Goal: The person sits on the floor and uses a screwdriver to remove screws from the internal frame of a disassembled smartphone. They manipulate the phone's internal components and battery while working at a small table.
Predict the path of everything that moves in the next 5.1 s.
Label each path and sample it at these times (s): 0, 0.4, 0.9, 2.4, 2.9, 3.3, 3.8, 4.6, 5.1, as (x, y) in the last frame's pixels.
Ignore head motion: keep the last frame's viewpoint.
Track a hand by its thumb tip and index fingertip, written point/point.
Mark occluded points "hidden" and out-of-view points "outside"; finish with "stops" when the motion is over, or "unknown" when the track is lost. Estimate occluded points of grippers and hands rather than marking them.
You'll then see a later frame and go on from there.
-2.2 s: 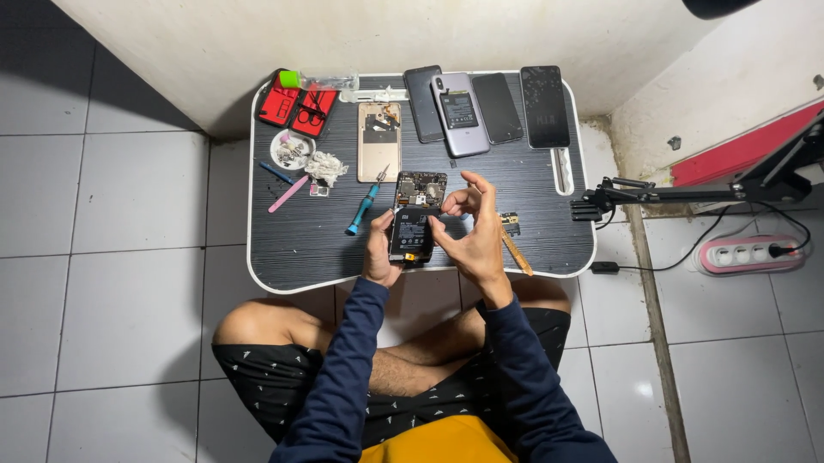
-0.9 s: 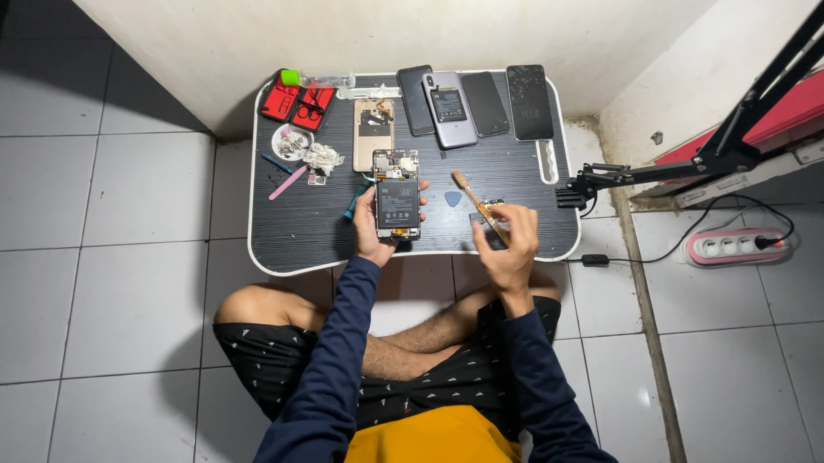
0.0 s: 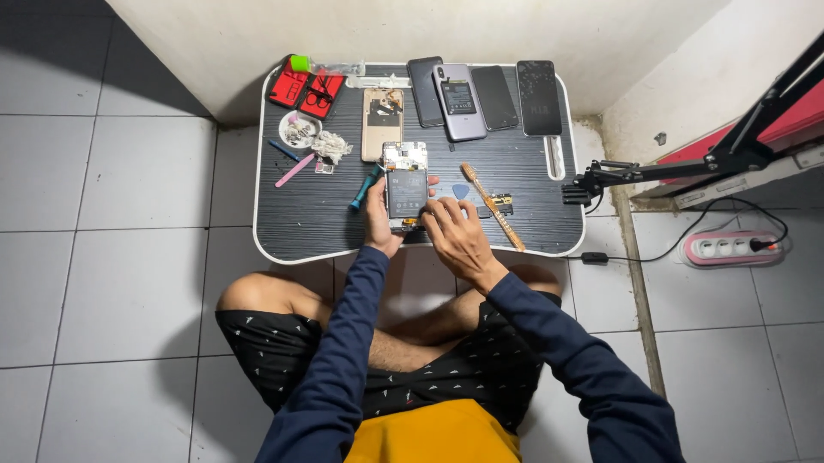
opened smartphone with exposed battery: (406, 188) (405, 190) (404, 189) (410, 193) (367, 182) (289, 171) (340, 169) (399, 183) (403, 183)
wooden toothbrush: (493, 207) (493, 207) (489, 207) (508, 186) stops
teal precision screwdriver: (368, 185) (368, 185) (368, 185) (368, 185) (372, 178) (376, 171) (450, 170) (478, 196) (482, 187)
left hand: (384, 178)/(419, 171) (384, 179)/(416, 172) (379, 179)/(414, 171) (388, 182)/(425, 179) (340, 177)/(379, 166) (257, 173)/(296, 153) (313, 167)/(349, 152) (377, 173)/(411, 168) (381, 173)/(416, 169)
right hand: (428, 219)/(427, 220) (424, 218)/(425, 218) (497, 216)/(509, 210) (535, 187)/(540, 190) (420, 213)/(416, 202) (356, 205)/(344, 198) (469, 176)/(466, 167) (494, 196)/(493, 191) (491, 184)/(489, 181)

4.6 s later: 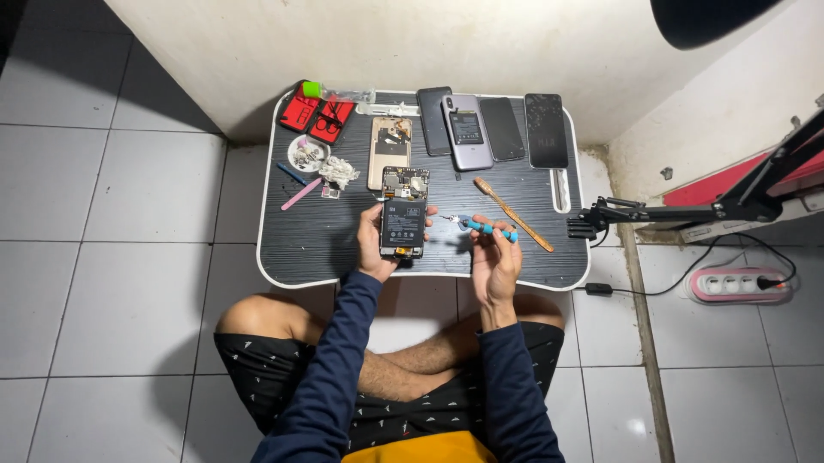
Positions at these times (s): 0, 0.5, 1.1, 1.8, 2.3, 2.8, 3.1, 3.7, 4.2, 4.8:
teal precision screwdriver: (482, 228) (485, 219) (478, 214) (462, 215) (449, 197) (451, 196) stops
right hand: (498, 230)/(497, 225) (495, 220)/(493, 216) (482, 214)/(482, 212) (462, 213)/(464, 208) (450, 192)/(452, 198) (451, 190)/(459, 194) (441, 196)/(454, 188) (438, 192)/(447, 176) (440, 198)/(440, 185) (445, 191)/(445, 184)

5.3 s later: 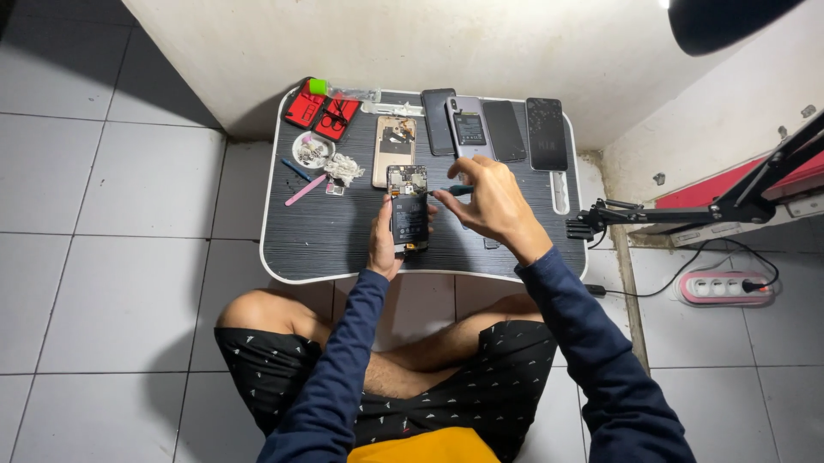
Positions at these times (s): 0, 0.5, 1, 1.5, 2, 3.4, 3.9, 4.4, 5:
right hand: (442, 190)/(449, 178) (448, 190)/(454, 184) (449, 199)/(452, 187) (451, 200)/(454, 195) (452, 201)/(456, 195) (446, 195)/(459, 193) (453, 199)/(449, 186) (449, 199)/(462, 197) (454, 199)/(452, 188)

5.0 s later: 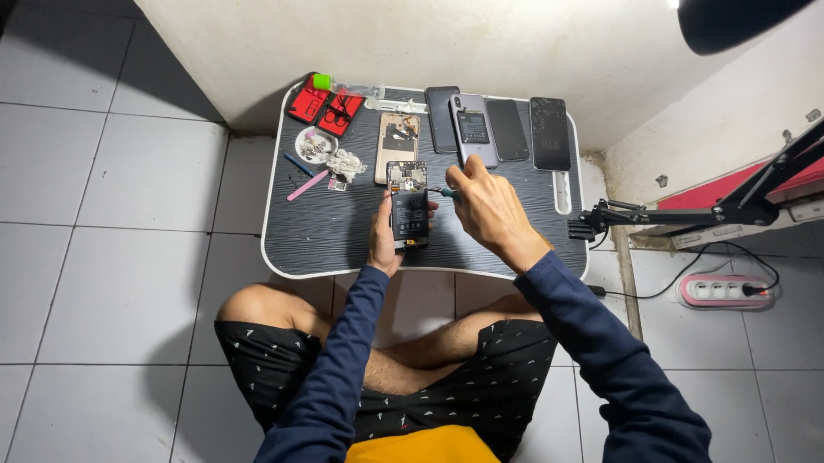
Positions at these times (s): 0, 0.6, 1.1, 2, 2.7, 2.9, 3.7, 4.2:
opened smartphone with exposed battery: (408, 205) (409, 205) (408, 206) (409, 207) (412, 207) (414, 209) (348, 216) (346, 214)
teal precision screwdriver: (452, 193) (455, 201) (457, 204) (453, 201) (429, 185) (432, 187) (397, 161) (395, 156)
left hand: (387, 195)/(424, 195) (387, 195)/(423, 195) (388, 196)/(423, 195) (386, 195)/(420, 192) (381, 201)/(402, 197) (382, 201)/(404, 197) (324, 207)/(357, 198) (322, 206)/(356, 198)
right hand: (457, 197)/(455, 185) (453, 207)/(460, 197) (452, 202)/(462, 205) (438, 201)/(442, 199) (430, 192)/(433, 189) (430, 195)/(436, 187) (396, 169)/(397, 164) (390, 168)/(391, 162)

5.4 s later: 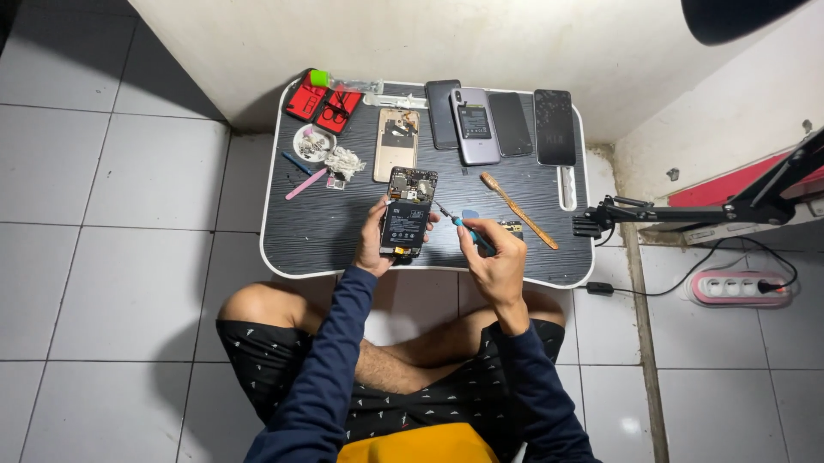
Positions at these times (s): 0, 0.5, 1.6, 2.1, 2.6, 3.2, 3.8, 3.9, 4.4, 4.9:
teal precision screwdriver: (465, 228) (466, 228) (449, 225) (447, 224) (448, 213) (440, 202) (427, 192) (421, 191) hidden hidden
right hand: (460, 226)/(460, 224) (461, 229)/(465, 226) (441, 223)/(443, 222) (440, 223)/(442, 221) (436, 217)/(445, 214) (433, 204)/(440, 201) (425, 193)/(430, 191) (425, 197)/(429, 196) (419, 183)/(436, 180) (433, 180)/(440, 185)

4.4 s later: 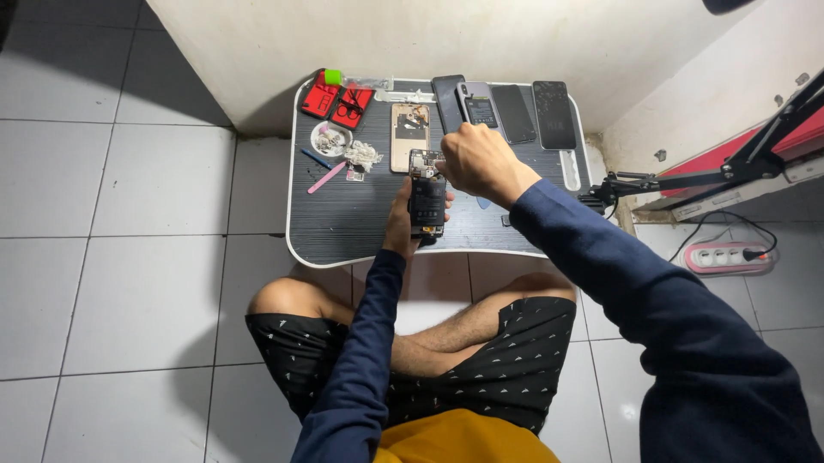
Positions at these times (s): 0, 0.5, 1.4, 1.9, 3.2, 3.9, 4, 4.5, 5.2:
teal precision screwdriver: hidden hidden (453, 159) (450, 156) (439, 165) (442, 165) (445, 165) (439, 167) (440, 171)
right hand: (443, 167)/(459, 164) (455, 164)/(461, 169) (445, 165)/(445, 158) (435, 153)/(447, 148) (435, 175)/(436, 166) (450, 174)/(448, 164) (437, 173)/(447, 161) (440, 175)/(440, 164) (449, 174)/(447, 163)

